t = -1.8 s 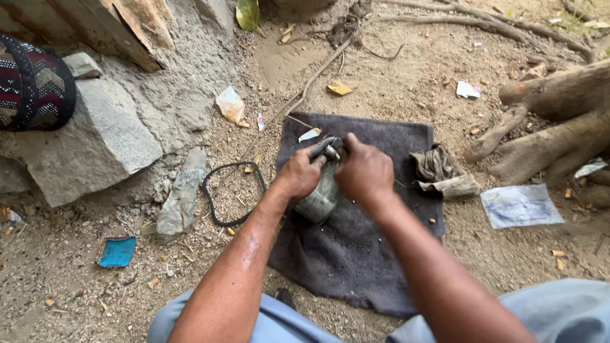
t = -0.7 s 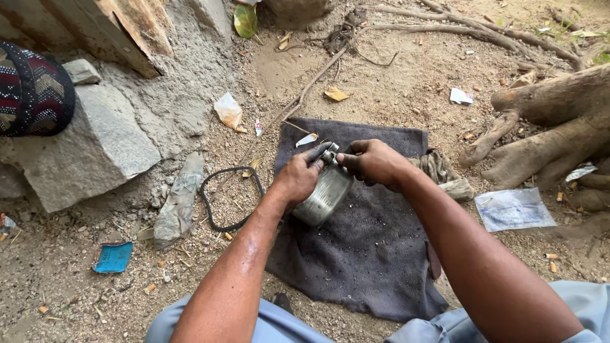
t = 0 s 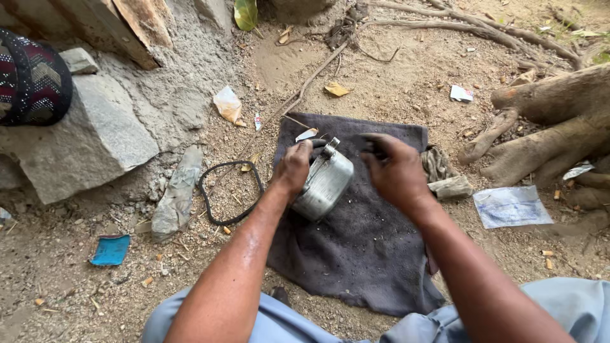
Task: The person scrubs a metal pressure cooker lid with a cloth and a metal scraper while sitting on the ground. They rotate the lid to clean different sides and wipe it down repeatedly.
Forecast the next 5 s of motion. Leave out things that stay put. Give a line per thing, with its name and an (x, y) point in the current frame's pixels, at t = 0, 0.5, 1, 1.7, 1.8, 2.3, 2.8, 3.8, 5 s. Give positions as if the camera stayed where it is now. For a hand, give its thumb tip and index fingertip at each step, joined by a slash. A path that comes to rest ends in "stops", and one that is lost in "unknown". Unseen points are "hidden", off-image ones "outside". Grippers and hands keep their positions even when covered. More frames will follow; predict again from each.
left hand: (303, 140)/(324, 140) (297, 143)/(319, 148) (301, 142)/(317, 158) (308, 140)/(323, 153) (309, 141)/(318, 153) (305, 143)/(323, 150) (325, 150)/(328, 136) (332, 156)/(334, 135) (332, 152)/(330, 137)
right hand: (365, 155)/(365, 139) (340, 162)/(339, 150) (339, 161)/(338, 157) (344, 155)/(344, 155) (342, 159)/(342, 156) (341, 162)/(341, 163) (339, 171)/(344, 156) (340, 167)/(344, 160) (340, 163)/(342, 157)

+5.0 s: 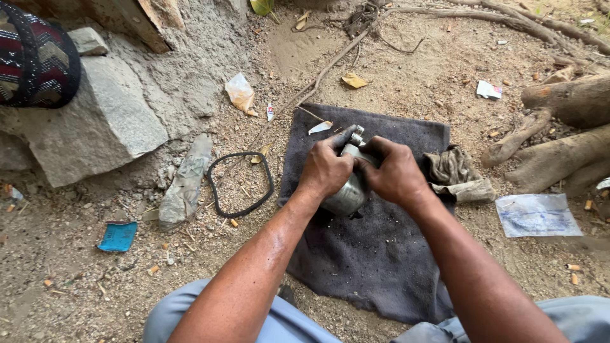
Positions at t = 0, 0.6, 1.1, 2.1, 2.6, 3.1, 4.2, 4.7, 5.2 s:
left hand: (351, 147)/(350, 131) (350, 153)/(354, 129) (356, 157)/(353, 134) (354, 156)/(352, 130) (357, 157)/(353, 130) (360, 161)/(360, 129) (354, 161)/(359, 128) (341, 150)/(351, 126) (333, 149)/(350, 128)
right hand: (358, 159)/(362, 153) (358, 163)/(364, 154) (360, 165)/(366, 155) (360, 165)/(367, 157) (362, 165)/(368, 153) (366, 166)/(369, 159) (362, 166)/(366, 157) (373, 157)/(371, 144) (356, 156)/(362, 155)

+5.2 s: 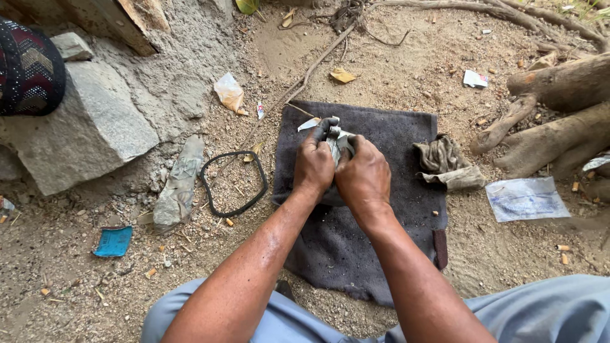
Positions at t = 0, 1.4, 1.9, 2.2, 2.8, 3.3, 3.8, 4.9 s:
dirty brown rag: (447, 164) (447, 164) (447, 164) (447, 164) (447, 164) (436, 151) (339, 138) (334, 214)
flat metal scraper: hidden (347, 136) (345, 136) (340, 137) (352, 140) (352, 204) stops
left hand: (322, 142)/(338, 120) (341, 145)/(335, 118) (337, 150)/(333, 121) (336, 147)/(331, 121) (326, 144)/(326, 116) (319, 134)/(324, 120) (321, 137)/(324, 122) (304, 127)/(325, 131)
right hand: (344, 148)/(350, 147) (355, 149)/(350, 142) (346, 155)/(345, 146) (347, 152)/(346, 144) (345, 137)/(355, 123) (411, 155)/(433, 151) (345, 140)/(348, 128) (361, 208)/(370, 213)

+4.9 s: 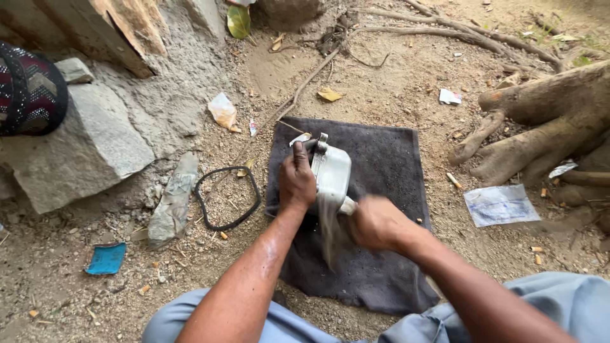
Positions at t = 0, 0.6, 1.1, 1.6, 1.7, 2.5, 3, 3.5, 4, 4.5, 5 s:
dirty brown rag: (335, 221) (359, 240) (388, 166) stops
dark brown sandpaper piece: (429, 255) (429, 255) (421, 252) (346, 190) (337, 197) (335, 195) (349, 172) (344, 187) (349, 174) (347, 186) (352, 179)
left hand: (299, 144)/(317, 148) (307, 140)/(313, 144) (311, 148)/(313, 147) (325, 152)/(323, 147) (325, 153)/(323, 147) (319, 154)/(319, 146) (315, 157)/(318, 150) (315, 151)/(317, 147) (317, 151)/(318, 148) (316, 150)/(316, 152) (311, 153)/(314, 162)
right hand: (353, 220)/(361, 225) (354, 248)/(353, 232) (407, 249)/(429, 239) (342, 199)/(331, 194) (346, 195)/(333, 192) (342, 205)/(330, 195) (344, 198)/(334, 190) (338, 197)/(332, 193) (344, 187)/(339, 182) (346, 198)/(337, 189) (346, 183)/(345, 189)

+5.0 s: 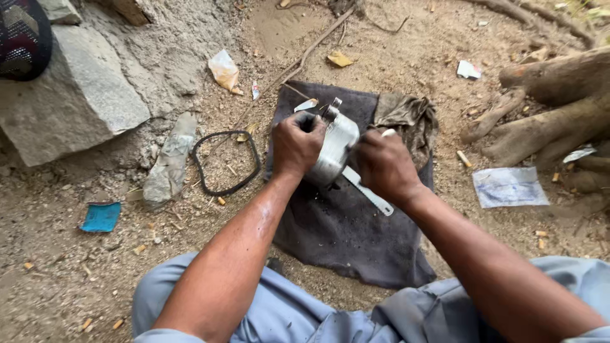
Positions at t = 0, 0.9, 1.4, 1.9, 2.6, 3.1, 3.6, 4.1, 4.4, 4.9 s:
dark brown sandpaper piece: (358, 149) (359, 143) (349, 140) (348, 133) (342, 140) hidden hidden hidden hidden (352, 134)
right hand: (350, 154)/(349, 160) (354, 169)/(345, 164) (342, 160)/(342, 147) (341, 152)/(336, 153) (340, 153)/(333, 150) (334, 146)/(330, 140) (327, 148)/(324, 150) (332, 150)/(324, 148) (331, 156)/(327, 149) (346, 142)/(343, 143)

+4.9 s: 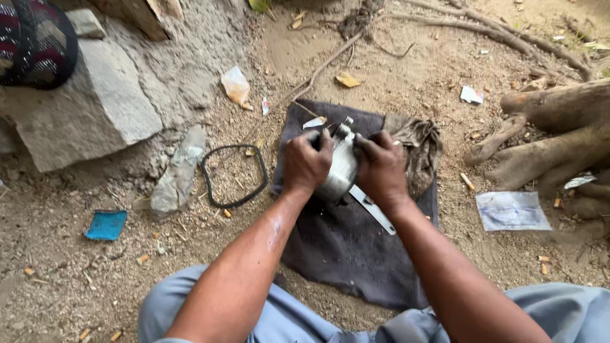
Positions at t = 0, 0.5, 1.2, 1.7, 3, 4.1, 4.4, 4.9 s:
dark brown sandpaper piece: (362, 148) (358, 159) (355, 150) (352, 161) (358, 174) (361, 173) (357, 178) (359, 163)
left hand: (327, 135)/(324, 151) (325, 130)/(321, 143) (325, 130)/(326, 145) (326, 123)/(326, 140) (326, 126)/(325, 143) (327, 124)/(325, 145) (328, 125)/(324, 135) (330, 126)/(323, 141)
right hand: (356, 155)/(352, 155) (349, 158)/(345, 143) (351, 149)/(355, 136) (347, 174)/(343, 159) (360, 165)/(354, 169) (359, 172)/(358, 163) (358, 175)/(354, 164) (353, 167)/(349, 166)

